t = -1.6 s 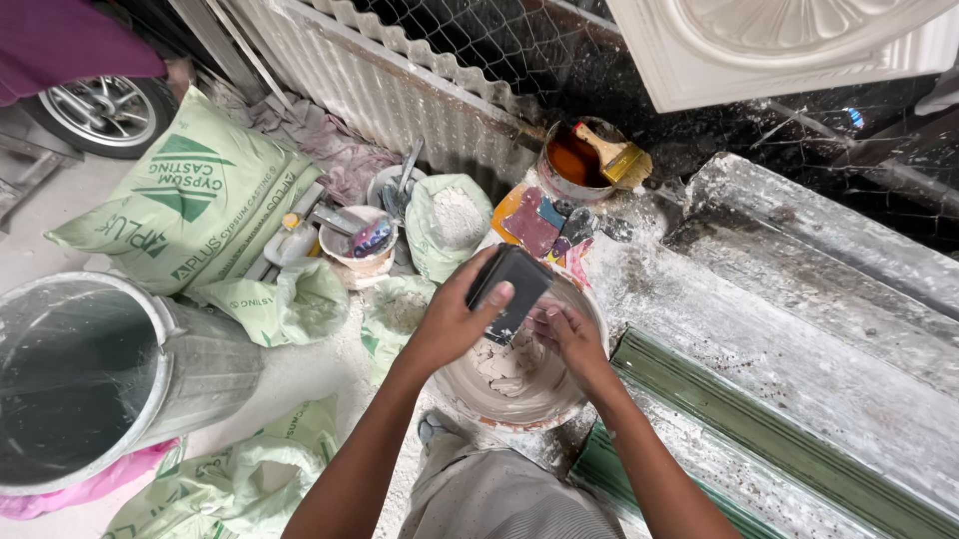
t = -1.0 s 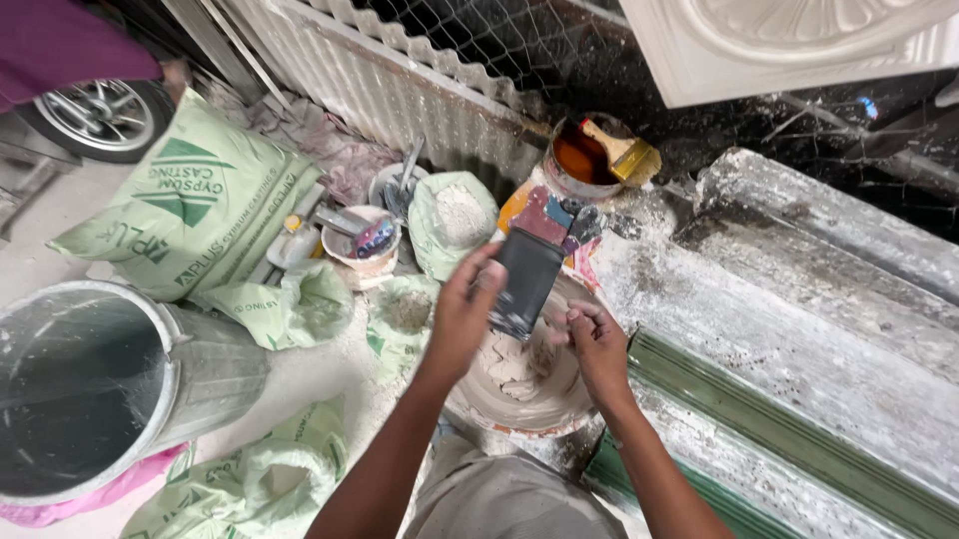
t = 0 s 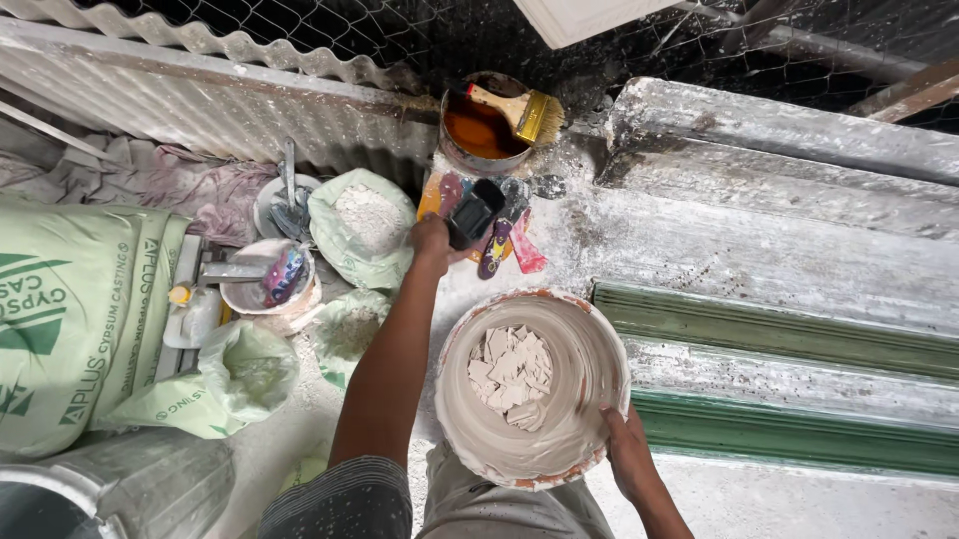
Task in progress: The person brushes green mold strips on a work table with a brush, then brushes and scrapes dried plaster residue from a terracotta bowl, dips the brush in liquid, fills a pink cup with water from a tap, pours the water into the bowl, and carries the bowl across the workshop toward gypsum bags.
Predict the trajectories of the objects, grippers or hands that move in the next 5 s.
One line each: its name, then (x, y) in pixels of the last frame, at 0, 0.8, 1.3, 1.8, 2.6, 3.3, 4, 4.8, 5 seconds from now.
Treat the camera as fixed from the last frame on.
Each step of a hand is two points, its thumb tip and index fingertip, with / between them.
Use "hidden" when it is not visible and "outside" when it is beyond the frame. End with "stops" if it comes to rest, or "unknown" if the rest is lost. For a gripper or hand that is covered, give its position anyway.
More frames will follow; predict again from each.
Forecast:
terracotta bowl: (532, 386) (434, 350) (431, 345) (431, 338) (442, 333) (482, 335) (475, 334) (463, 338) (457, 337)
left hand: (432, 207)/(448, 216) (308, 360)/(340, 332) (356, 350)/(315, 343) (396, 359)/(347, 334) (385, 378)/(325, 389) (444, 336)/(391, 320) (425, 401)/(376, 375) (396, 326)/(360, 311) (408, 347)/(362, 325)
right hand: (606, 406)/(597, 392) (481, 293)/(465, 269) (437, 274)/(436, 262) (435, 258)/(428, 256) (504, 304)/(496, 279) (506, 280)/(495, 259) (480, 250)/(466, 232) (503, 289)/(490, 267) (487, 276)/(477, 264)

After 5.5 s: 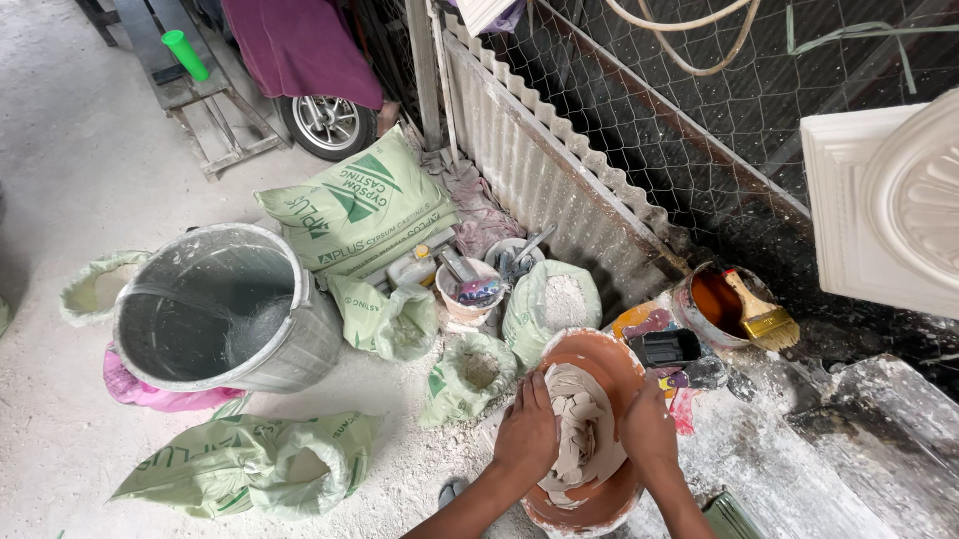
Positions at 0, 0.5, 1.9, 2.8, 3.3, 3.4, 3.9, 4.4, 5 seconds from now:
left hand: (559, 418)/(534, 372) (529, 404)/(511, 361) (525, 389)/(518, 366) (562, 368)/(558, 352) (546, 391)/(542, 370) (539, 386)/(536, 365) (529, 375)/(528, 356) (576, 350)/(555, 344) (551, 399)/(565, 367)
right hand: (633, 406)/(647, 382) (622, 396)/(644, 366) (643, 407)/(651, 381) (648, 411)/(649, 381) (647, 398)/(646, 370) (649, 398)/(646, 371) (649, 398)/(646, 371) (647, 394)/(639, 365) (647, 384)/(642, 359)

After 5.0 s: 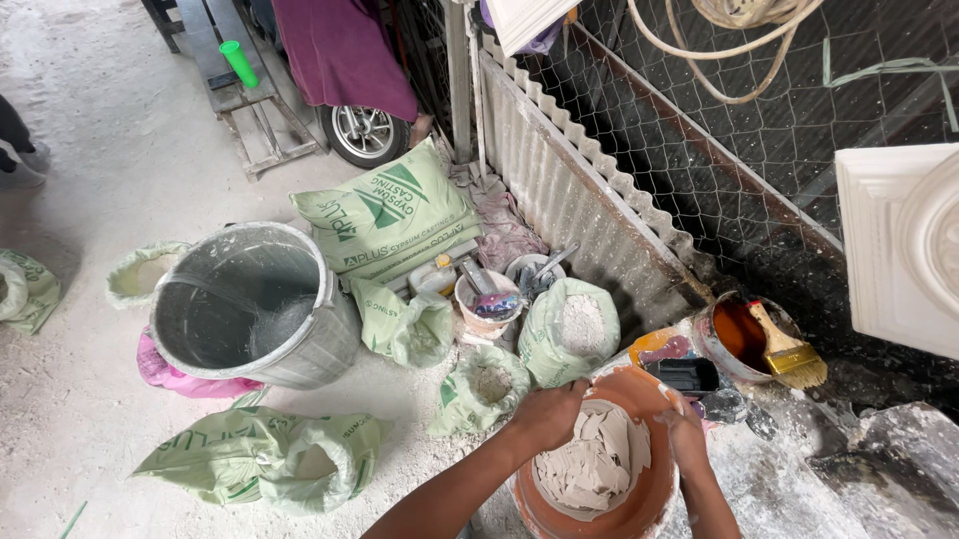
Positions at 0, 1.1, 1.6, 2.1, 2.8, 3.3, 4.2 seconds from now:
terracotta bowl: (598, 454) (607, 463) (610, 456) (610, 453) (569, 424) (630, 460) (590, 429)
left hand: (562, 417)/(579, 386) (564, 400)/(570, 375) (527, 399)/(550, 403) (552, 391)/(576, 401) (488, 399)/(522, 396) (530, 405)/(562, 405) (500, 418)/(523, 409)
right hand: (663, 411)/(659, 385) (696, 424)/(687, 420) (626, 457)/(614, 464) (656, 462)/(646, 458) (635, 438)/(612, 426) (634, 433)/(618, 422) (626, 436)/(618, 425)

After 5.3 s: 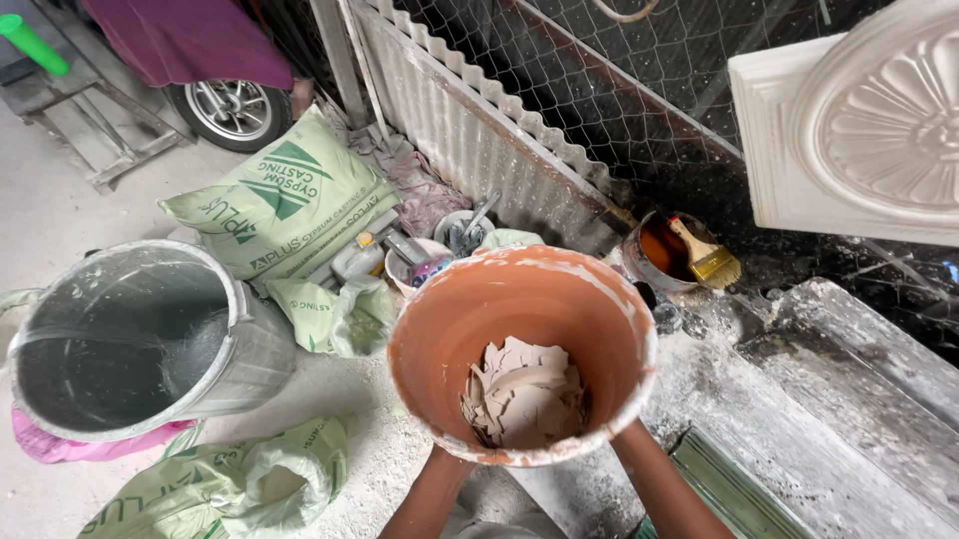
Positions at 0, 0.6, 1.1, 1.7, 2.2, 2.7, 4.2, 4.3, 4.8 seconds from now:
terracotta bowl: (523, 356) (582, 440) (458, 430) (401, 437) (429, 344) (448, 296) (576, 365) (587, 377) (589, 426)
left hand: (485, 365)/(502, 357) (496, 374)/(514, 367) (441, 427)/(457, 412) (335, 458)/(349, 431) (359, 330)/(375, 325) (398, 275)/(396, 263) (507, 314)/(508, 304) (529, 321)/(534, 310) (646, 471)/(633, 454)
right hand: (581, 364)/(578, 350) (598, 391)/(600, 375) (547, 440)/(543, 413) (494, 400)/(478, 393) (499, 344)/(472, 361) (520, 314)/(492, 321) (650, 384)/(650, 341) (660, 407)/(663, 363) (667, 453)/(671, 409)

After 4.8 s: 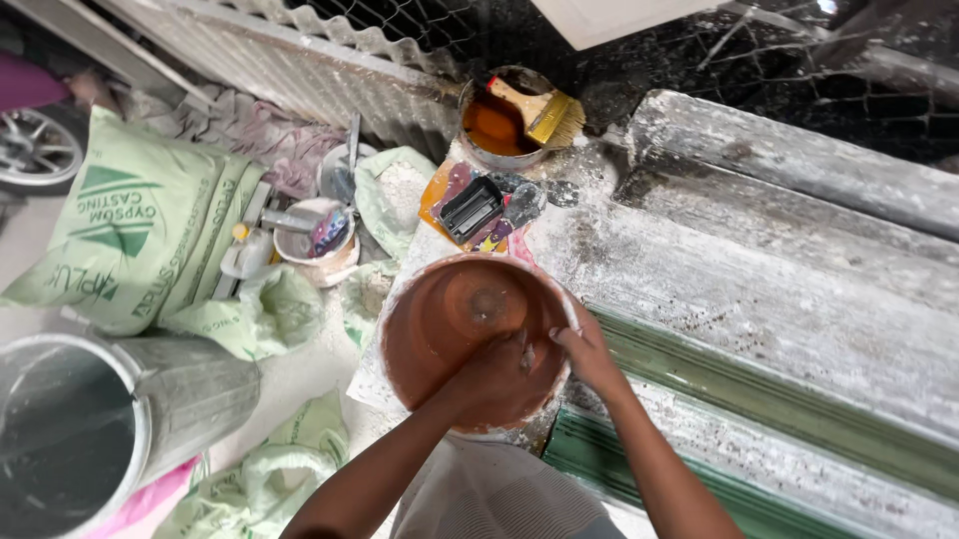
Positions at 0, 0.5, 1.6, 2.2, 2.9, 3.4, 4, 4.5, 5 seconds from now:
terracotta bowl: (478, 343) (421, 360) (399, 359) (386, 326) (430, 320) (505, 331) (506, 341) (506, 346) (506, 357)
wide wooden-handled paintbrush: (541, 111) (541, 111) (541, 111) (541, 111) (541, 111) (541, 111) (530, 97) (517, 92) (481, 80)
left hand: (539, 366)/(528, 350) (498, 339)/(501, 330) (483, 345)/(492, 323) (356, 354)/(358, 348) (258, 318)/(265, 338) (482, 145)/(463, 120) (539, 87)/(528, 97) (528, 106)/(519, 105) (486, 79)/(480, 60)
right hand: (560, 335)/(555, 288) (474, 324)/(444, 278) (434, 314)/(406, 274) (402, 271)/(376, 237) (470, 264)/(445, 224) (575, 316)/(569, 267) (575, 340)/(567, 304) (576, 341)/(566, 312) (581, 350)/(569, 359)

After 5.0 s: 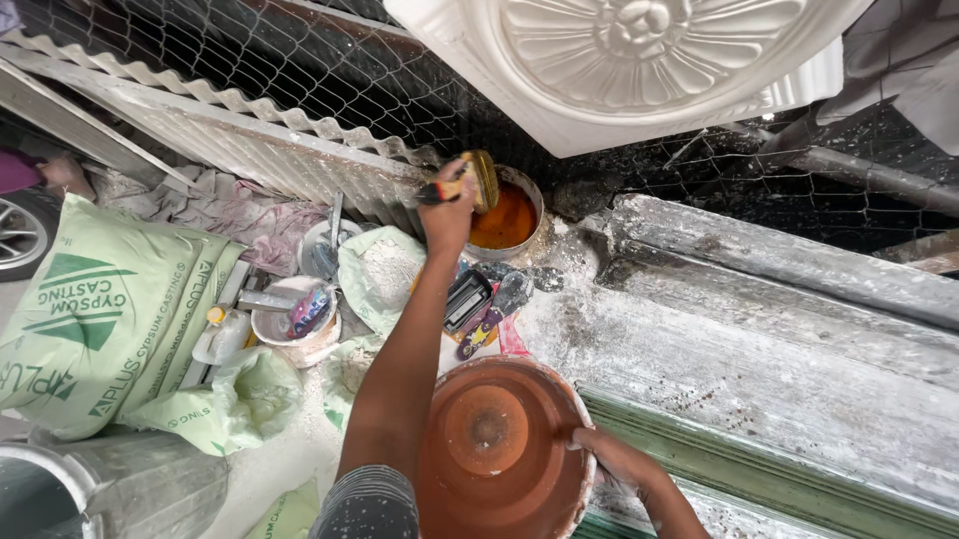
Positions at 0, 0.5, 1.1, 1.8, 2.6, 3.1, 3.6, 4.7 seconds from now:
terracotta bowl: (499, 446) (431, 420) (390, 412) (395, 413) (420, 400) (376, 455) (353, 452) (352, 438)
wide wooden-handled paintbrush: (466, 183) (298, 352) (392, 419) (406, 494) (384, 488) (372, 462) (408, 423) (396, 402)
left hand: (470, 179)/(463, 162) (279, 339)/(281, 300) (430, 407)/(423, 397) (424, 482)/(415, 467) (387, 470)/(391, 453) (371, 429)/(395, 400) (439, 415)/(439, 403) (376, 387)/(376, 377)
right hand: (575, 437)/(564, 444) (514, 433)/(511, 392) (465, 470)/(467, 402) (455, 486)/(475, 415) (481, 477)/(485, 449) (426, 422)/(436, 370) (384, 400)/(380, 367) (336, 366)/(330, 351)

